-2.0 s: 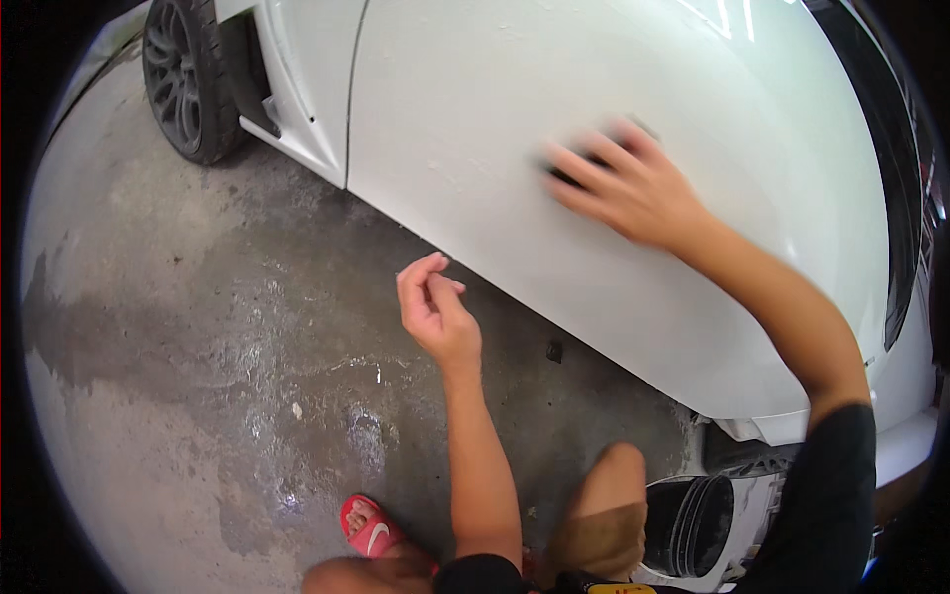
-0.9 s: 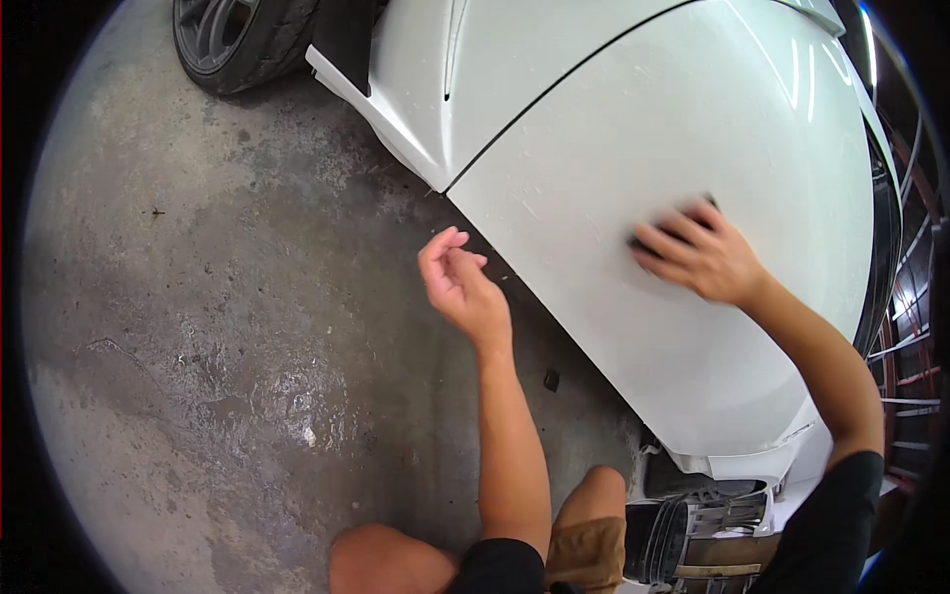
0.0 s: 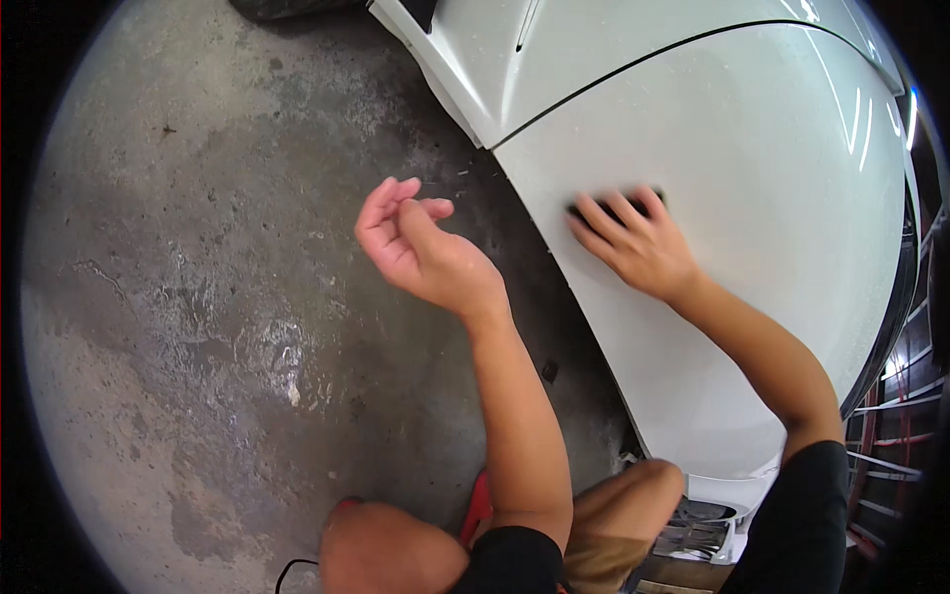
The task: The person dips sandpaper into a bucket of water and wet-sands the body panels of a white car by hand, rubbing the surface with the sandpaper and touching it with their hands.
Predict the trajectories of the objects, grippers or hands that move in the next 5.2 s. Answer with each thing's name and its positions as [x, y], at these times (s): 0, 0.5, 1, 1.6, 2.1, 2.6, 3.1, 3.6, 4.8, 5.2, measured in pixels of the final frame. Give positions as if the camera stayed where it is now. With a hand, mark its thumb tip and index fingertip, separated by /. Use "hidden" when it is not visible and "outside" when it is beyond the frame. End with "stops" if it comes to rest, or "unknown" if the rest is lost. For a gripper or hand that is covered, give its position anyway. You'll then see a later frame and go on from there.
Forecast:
black sandpaper block: [617, 209] [602, 134] [729, 93] [614, 135] [778, 55] [676, 87] [609, 277] [646, 336] [720, 466] [675, 487]
left hand: [410, 202]/[390, 183] [373, 221]/[351, 201] [465, 203]/[452, 185] [498, 200]/[490, 181] [451, 209]/[442, 192] [401, 219]/[386, 198] [415, 215]/[403, 194] [520, 252]/[513, 234] [681, 453]/[686, 444] [688, 472]/[687, 459]
right hand: [605, 238]/[583, 221] [585, 165]/[563, 137] [707, 110]/[691, 84] [587, 149]/[578, 116] [760, 61]/[768, 31] [661, 100]/[667, 64] [585, 286]/[577, 262] [625, 344]/[620, 331] [705, 467]/[726, 466] [662, 500]/[672, 492]

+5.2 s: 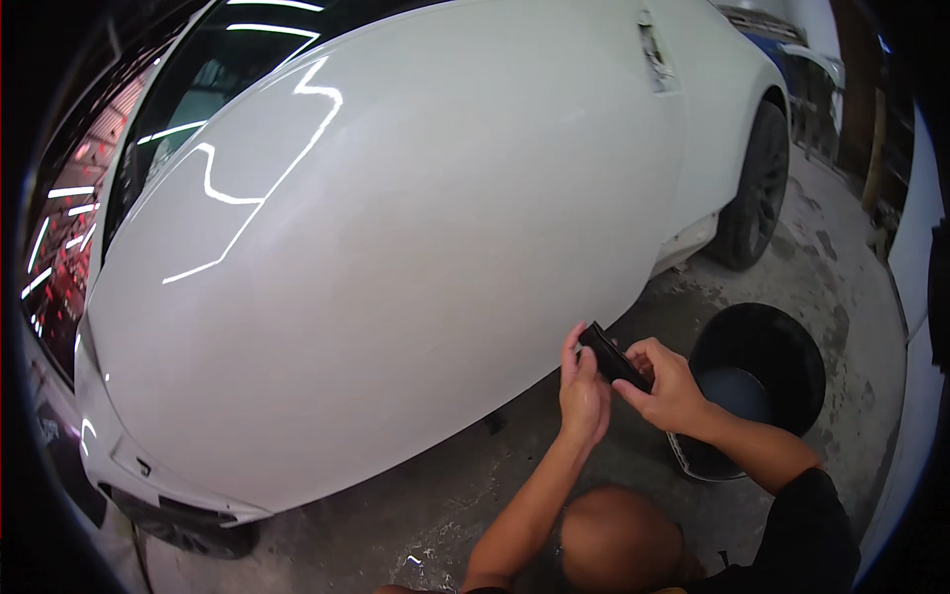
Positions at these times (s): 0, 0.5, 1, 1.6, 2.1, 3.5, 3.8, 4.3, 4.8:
black sandpaper block: [613, 358] hidden hidden [429, 288] [404, 293] [617, 109] [556, 197] [611, 118] [631, 117]
left hand: [581, 343]/[580, 322] [743, 426]/[751, 403] [743, 441]/[745, 436] [443, 325]/[464, 318] [423, 324]/[444, 316] [619, 136]/[637, 140] [563, 231]/[581, 225] [624, 136]/[634, 128] [642, 131]/[655, 124]
right hand: [618, 396]/[625, 359] [752, 290]/[758, 301] [739, 294]/[747, 307] [749, 298]/[758, 314] [754, 310]/[765, 325] [727, 292]/[741, 317] [731, 322]/[745, 345] [732, 313]/[745, 333] [731, 310]/[741, 329]

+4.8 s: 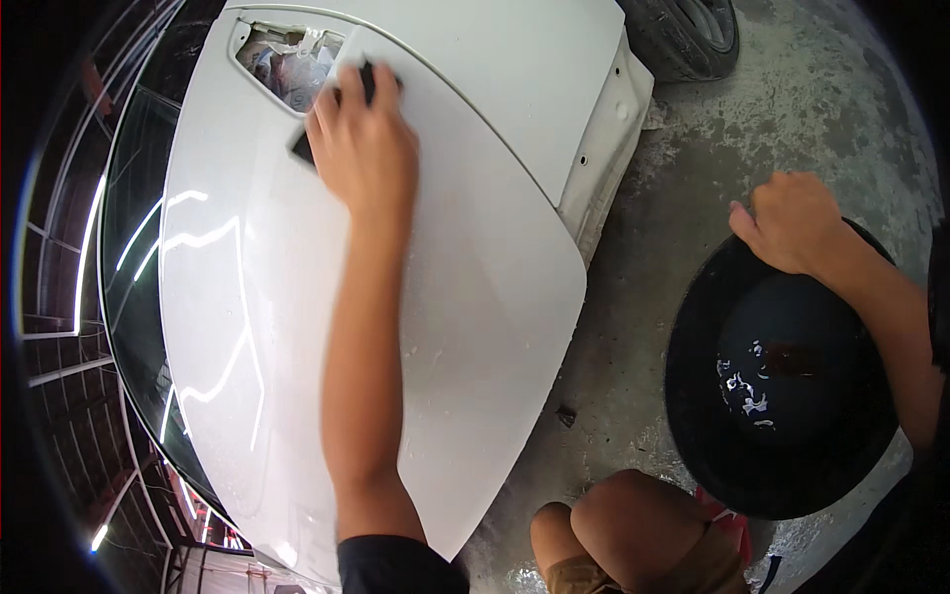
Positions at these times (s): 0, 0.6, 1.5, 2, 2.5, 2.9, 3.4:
black sandpaper block: [344, 116] [346, 84] [461, 411] [441, 280] [440, 199] [401, 178] [477, 215]
left hand: [379, 103]/[384, 71] [381, 74]/[378, 42] [479, 428]/[494, 401] [473, 318]/[485, 295] [472, 239]/[497, 211] [435, 203]/[456, 180] [506, 259]/[520, 236]
right hand: [738, 208]/[774, 221] [739, 217]/[774, 229] [736, 213]/[771, 217] [732, 201]/[769, 207] [744, 206]/[776, 211] [733, 212]/[769, 220] [728, 194]/[769, 203]

